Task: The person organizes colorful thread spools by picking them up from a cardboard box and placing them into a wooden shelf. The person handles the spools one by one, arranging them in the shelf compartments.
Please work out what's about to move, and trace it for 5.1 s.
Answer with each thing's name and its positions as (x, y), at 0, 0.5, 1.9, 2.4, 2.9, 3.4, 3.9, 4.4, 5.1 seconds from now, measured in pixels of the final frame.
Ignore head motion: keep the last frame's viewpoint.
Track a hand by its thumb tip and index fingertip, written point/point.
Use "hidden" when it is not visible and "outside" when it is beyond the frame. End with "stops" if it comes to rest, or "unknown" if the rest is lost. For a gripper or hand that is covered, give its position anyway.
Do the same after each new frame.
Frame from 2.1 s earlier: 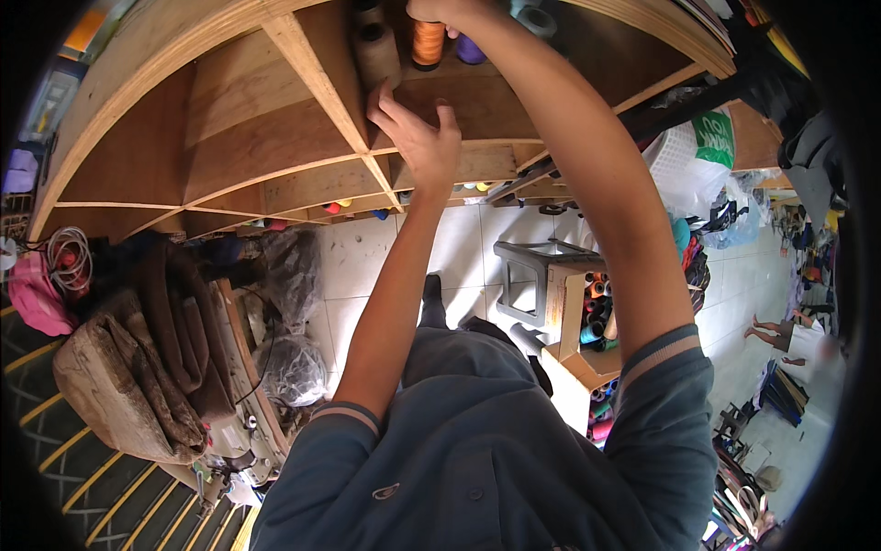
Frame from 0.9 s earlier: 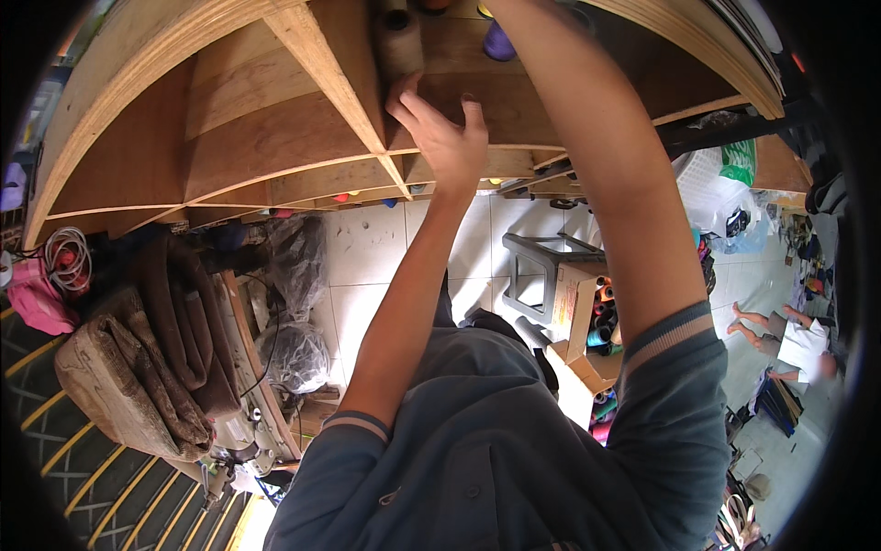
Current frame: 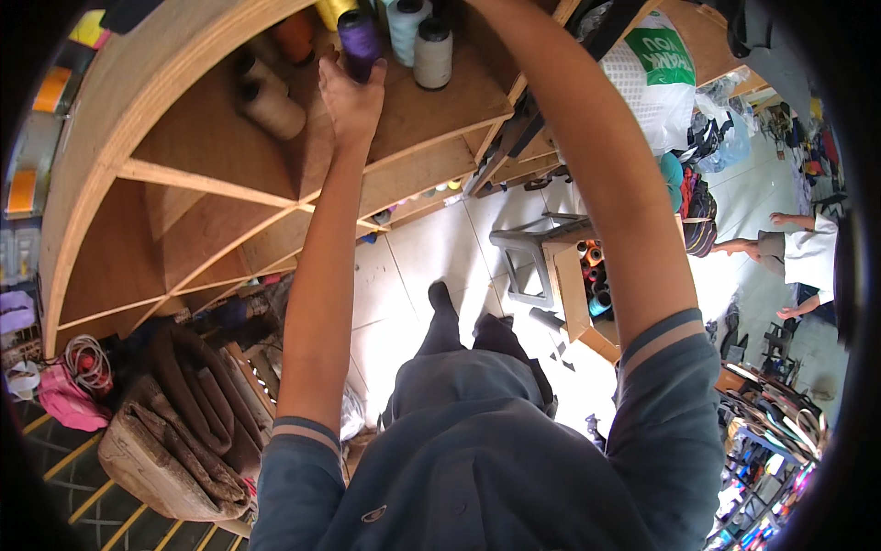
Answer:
dark purple thread spool: (359, 44) (346, 68) (394, 189) (405, 204) (398, 219) (385, 240) (379, 210) outside hidden
navy thread spool: hidden hidden (354, 150) (368, 165) (361, 183) (347, 209) (353, 180) (392, 180) (409, 214)
tan thread spool: hidden hidden hidden hidden (457, 110) (286, 142) stops
left hand: (379, 61)/(341, 51) (372, 86)/(342, 84) (411, 213)/(390, 175) (426, 235)/(408, 198) (417, 245)/(398, 210) (405, 262)/(383, 227) (415, 238)/(395, 207) (410, 201)/(421, 170) (426, 232)/(379, 183)
right hand: outside outside outside outside (457, 88)/(449, 50) (277, 141)/(263, 114) (362, 226)/(351, 178) outside outside

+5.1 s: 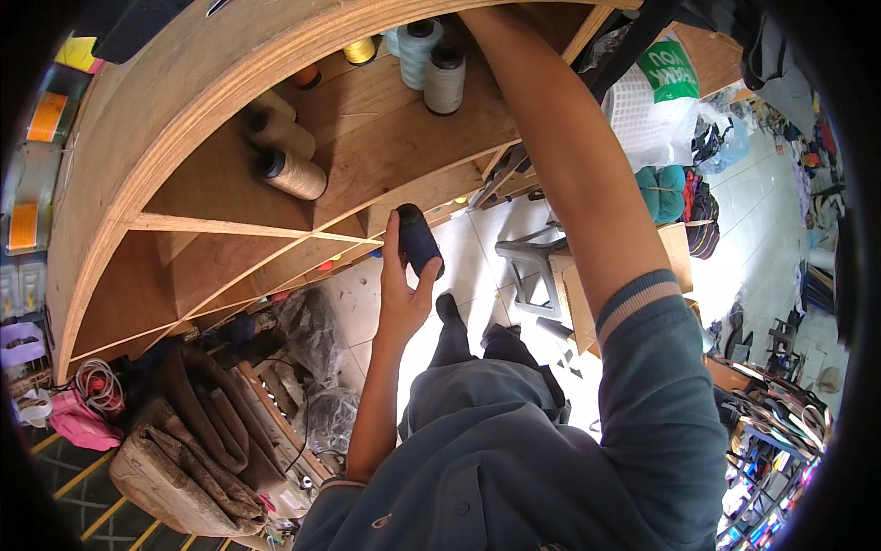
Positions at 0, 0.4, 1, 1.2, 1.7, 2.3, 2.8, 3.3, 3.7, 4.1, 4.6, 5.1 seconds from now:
navy thread spool: (420, 241) (421, 228) (497, 223) (570, 265) (588, 271) (599, 295) (598, 290) stops
bright orange thread spool: hidden hidden hidden hidden (647, 273) (636, 266) (635, 302) (501, 316) (385, 171) (310, 75) (303, 75) (317, 79)
left hand: (438, 260)/(390, 213) (441, 249)/(385, 197) (506, 246)/(491, 206) (571, 283)/(577, 251) (581, 285)/(602, 285) (607, 285)/(615, 271) (639, 296)/(631, 285) (466, 307)/(483, 285) (398, 153)/(354, 146) (337, 62)/(282, 73) (333, 70)/(270, 80) (483, 221)/(468, 192)
right hand: outside outside (497, 233)/(508, 201) (578, 266)/(590, 248) (648, 287)/(654, 277) (630, 279)/(643, 267) (638, 322)/(639, 312) (595, 319)/(588, 311) (536, 299)/(528, 294) (548, 292)/(541, 285) (558, 299)/(551, 292) (595, 326)/(591, 319)

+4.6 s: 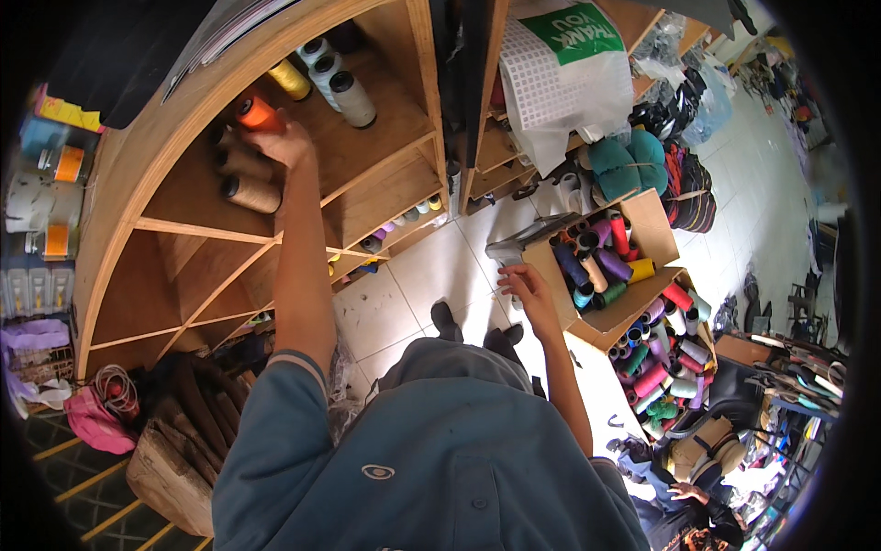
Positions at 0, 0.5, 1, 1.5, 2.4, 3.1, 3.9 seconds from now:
thick pale blue thread spool: (684, 388) (684, 388) (684, 388) (683, 392) (683, 399) (678, 385) (621, 346)
slim pale blue thread spool: (649, 399) (649, 399) (649, 399) (649, 399) (651, 395) (655, 373) (547, 376)
left hand: (285, 108)/(238, 125) (419, 213)/(403, 189) (592, 313)/(595, 316) (630, 392)/(636, 385) (659, 382)/(657, 373) (674, 341)/(673, 343) (567, 345)/(561, 337)
right hand: (512, 277)/(505, 272) (560, 302)/(557, 296) (641, 383)/(641, 379) (672, 382)/(689, 387) (689, 412)/(683, 407) (676, 394)/(675, 371) (631, 317)/(608, 305)

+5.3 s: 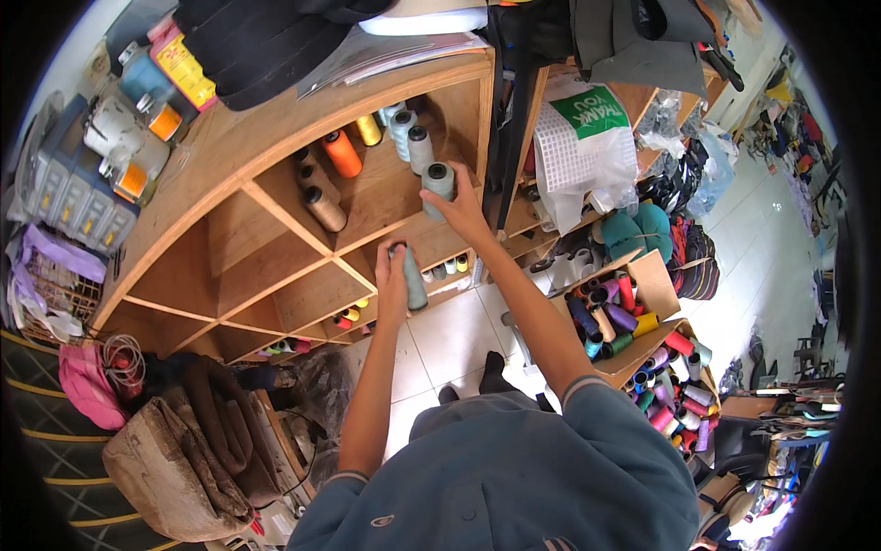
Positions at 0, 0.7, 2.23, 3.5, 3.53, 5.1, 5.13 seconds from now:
thick pale blue thread spool: (438, 190) (421, 162) stops
slim pale blue thread spool: (410, 277) (406, 204) (392, 173) stops
light grey thread spool: (421, 150) (419, 142) (450, 153) stops
left hand: (406, 249)/(405, 241) (426, 196)/(401, 181) (393, 159)/(377, 160) (465, 284)/(456, 265) (479, 301)/(475, 286) (624, 418)/(638, 398) (623, 418)/(637, 398)
right hand: (423, 192)/(442, 163) (427, 154)/(420, 124) (489, 214)/(495, 203) (585, 397)/(591, 393) (588, 401)/(594, 397) (675, 438)/(687, 431) (679, 438)/(689, 433)

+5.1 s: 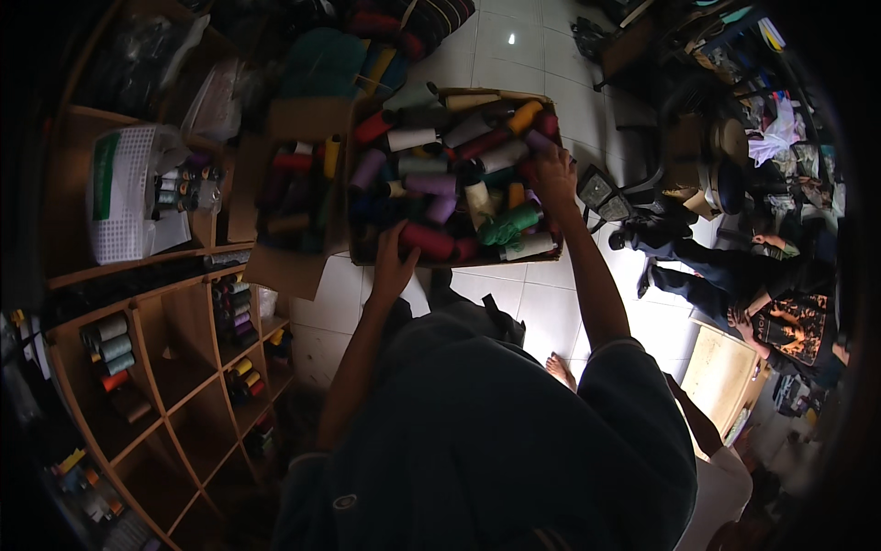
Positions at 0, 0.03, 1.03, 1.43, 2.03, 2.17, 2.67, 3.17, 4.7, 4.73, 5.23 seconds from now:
red thread spool: (428, 241) (427, 241) (287, 327) (228, 408) (142, 413) (131, 400) (123, 388) stops
left hand: (417, 250)/(404, 220) (416, 250)/(403, 221) (291, 327)/(283, 307) (234, 407)/(228, 385) (150, 393)/(144, 399) (141, 382)/(134, 393) (131, 374)/(125, 389) (169, 371)/(154, 377) (391, 252)/(394, 244) (390, 250)/(393, 242) (403, 200)/(406, 188)
right hand: (529, 180)/(536, 159) (530, 178)/(539, 159) (320, 290)/(313, 289) (234, 371)/(234, 370) (219, 373)/(224, 373) (218, 357)/(222, 357) (213, 323)/(218, 325) (237, 311)/(241, 308) (433, 161)/(431, 154) stops

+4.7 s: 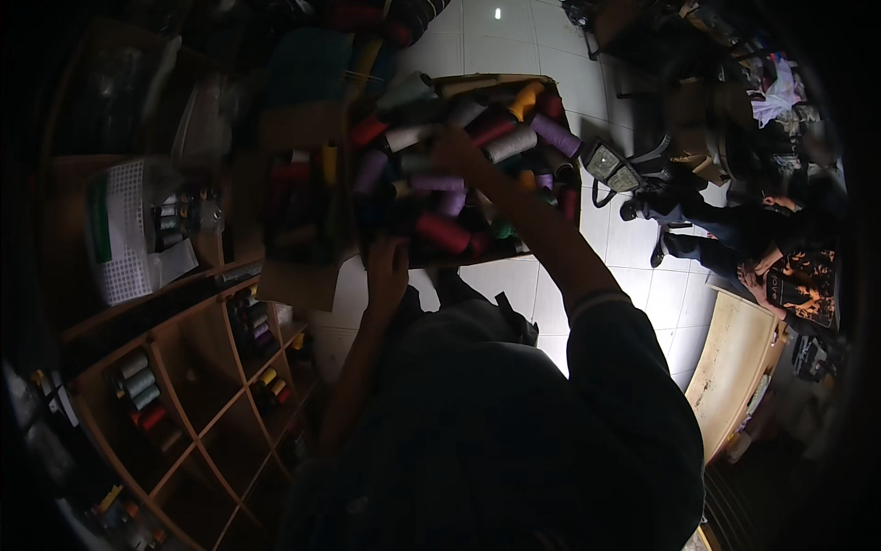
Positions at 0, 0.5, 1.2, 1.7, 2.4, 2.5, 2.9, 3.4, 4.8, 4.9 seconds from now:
orange spool with blue core: hidden hidden hidden (489, 155) (477, 199) (449, 203) (325, 287) (212, 400) (161, 426) (161, 426)
lilac thread spool: (438, 183) (438, 183) (419, 197) (427, 195) (404, 242) (381, 274) (307, 389) (281, 444) (247, 430) (243, 428)
grey-green thread spool: hidden (421, 166) (421, 166) (439, 171) (403, 197) (376, 230) (276, 369) (249, 437) (214, 420) (211, 419)
left hand: (403, 252)/(405, 243) (410, 200)/(411, 187) (420, 198)/(406, 179) (429, 205)/(425, 181) (386, 232)/(376, 189) (347, 276)/(354, 228) (273, 411)/(276, 373) (258, 465)/(249, 438) (226, 449)/(216, 424) (222, 446)/(213, 422)
right hand: (434, 154)/(431, 148) (437, 154)/(432, 146) (449, 156)/(434, 148) (513, 135)/(512, 127) (483, 161)/(461, 161) (450, 170)/(427, 171) (301, 261)/(301, 288) (199, 394)/(195, 385) (148, 416)/(141, 423) (144, 417)/(140, 425)

